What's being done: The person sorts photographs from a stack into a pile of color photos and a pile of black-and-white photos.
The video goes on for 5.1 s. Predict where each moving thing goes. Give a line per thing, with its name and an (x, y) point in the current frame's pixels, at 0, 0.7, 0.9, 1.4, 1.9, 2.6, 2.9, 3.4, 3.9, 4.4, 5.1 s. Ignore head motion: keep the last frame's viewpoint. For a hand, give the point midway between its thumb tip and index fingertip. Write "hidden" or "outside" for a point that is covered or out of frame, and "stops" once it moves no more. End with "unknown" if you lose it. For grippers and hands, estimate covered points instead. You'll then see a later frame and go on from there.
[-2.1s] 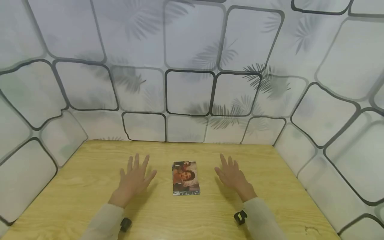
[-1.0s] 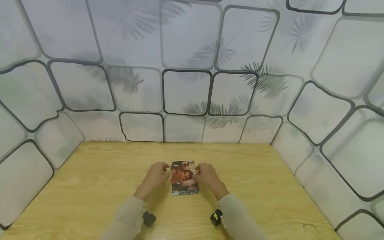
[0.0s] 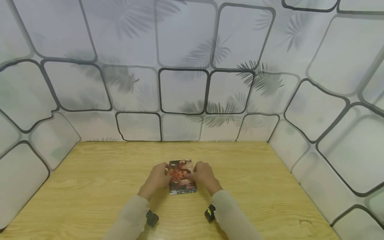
reddish color portrait photo: (182, 175) (181, 172) (182, 172) (178, 170) (165, 170) (146, 173) (140, 175) (133, 177) (129, 177) stops
left hand: (169, 173) (172, 173) (172, 172) (168, 168) (155, 168) (139, 170) (132, 172) (123, 175) (119, 175) (117, 175) (128, 171)
right hand: (191, 175) (193, 169) (192, 167) (189, 167) (177, 168) (160, 172) (153, 175) (145, 178) (142, 179) (139, 179) (149, 175)

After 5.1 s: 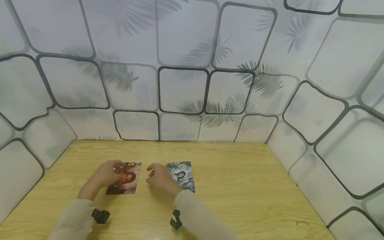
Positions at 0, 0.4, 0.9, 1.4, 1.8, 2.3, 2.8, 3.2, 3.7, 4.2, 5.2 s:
black-and-white photo of a dark-haired woman: (181, 177) (181, 177) (181, 177) (181, 177) (181, 178) (181, 178) (181, 177) (181, 176) (180, 172) (180, 170) (192, 169)
left hand: (125, 170) (142, 168) (155, 170) (166, 172) (170, 172) (171, 173) (171, 174) (171, 173) (169, 169) (169, 167) (182, 166)
right hand: (147, 175) (161, 168) (175, 167) (184, 168) (189, 170) (189, 170) (189, 171) (188, 169) (187, 164) (189, 162) (202, 162)

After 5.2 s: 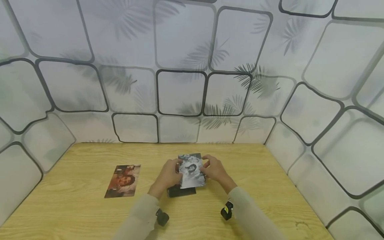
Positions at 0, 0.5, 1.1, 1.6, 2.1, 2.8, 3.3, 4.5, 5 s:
black-and-white photo of a dark-haired woman: (191, 171) (200, 171) (210, 173) (218, 175) (224, 176) (228, 176) stops
left hand: (181, 168) (190, 168) (200, 170) (207, 172) (212, 175) (217, 176) (219, 176) (206, 170) (185, 168)
right hand: (201, 164) (210, 165) (220, 168) (227, 169) (232, 172) (238, 173) (239, 173) (232, 169) (214, 167)

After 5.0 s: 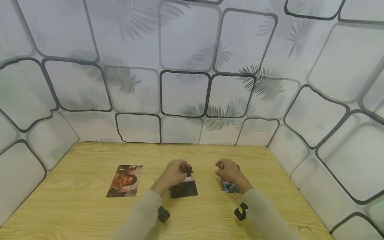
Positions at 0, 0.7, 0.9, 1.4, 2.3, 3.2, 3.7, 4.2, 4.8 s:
dark color photo of a person in a suit: (182, 181) (182, 181) (182, 181) (182, 181) (182, 181) (182, 181) (183, 182) (182, 177) (176, 173)
left hand: (187, 169) (171, 174) (170, 174) (170, 175) (171, 176) (171, 176) (171, 176) (170, 173) (167, 170)
right hand: (216, 169) (199, 173) (195, 174) (192, 174) (191, 174) (192, 176) (192, 175) (190, 168) (184, 169)

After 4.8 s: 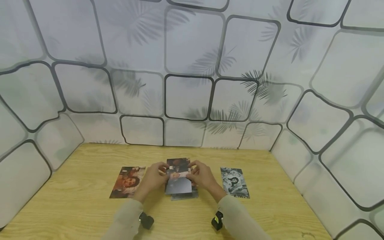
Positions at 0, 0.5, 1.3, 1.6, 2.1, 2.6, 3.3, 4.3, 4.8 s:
dark color photo of a person in a suit: (179, 175) (168, 177) (149, 178) (142, 178) (134, 178) (129, 180) stops
left hand: (169, 172) (160, 173) (139, 173) (133, 173) (124, 174) (121, 175) (120, 176) (144, 171) (157, 174)
right hand: (186, 172) (179, 174) (159, 176) (151, 177) (144, 178) (141, 181) (140, 181) (149, 178) (171, 173)

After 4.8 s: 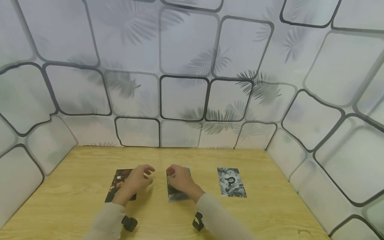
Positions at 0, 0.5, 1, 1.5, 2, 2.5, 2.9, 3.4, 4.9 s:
gray black-and-white photo of two people: (181, 183) (181, 183) (181, 184) (181, 185) (181, 185) (181, 184) (181, 181) (181, 179) (211, 176)
left hand: (153, 175) (165, 178) (167, 178) (168, 179) (169, 180) (169, 180) (169, 175) (171, 172) (200, 177)
right hand: (168, 175) (184, 173) (188, 175) (188, 178) (188, 179) (190, 181) (190, 178) (189, 170) (219, 173)

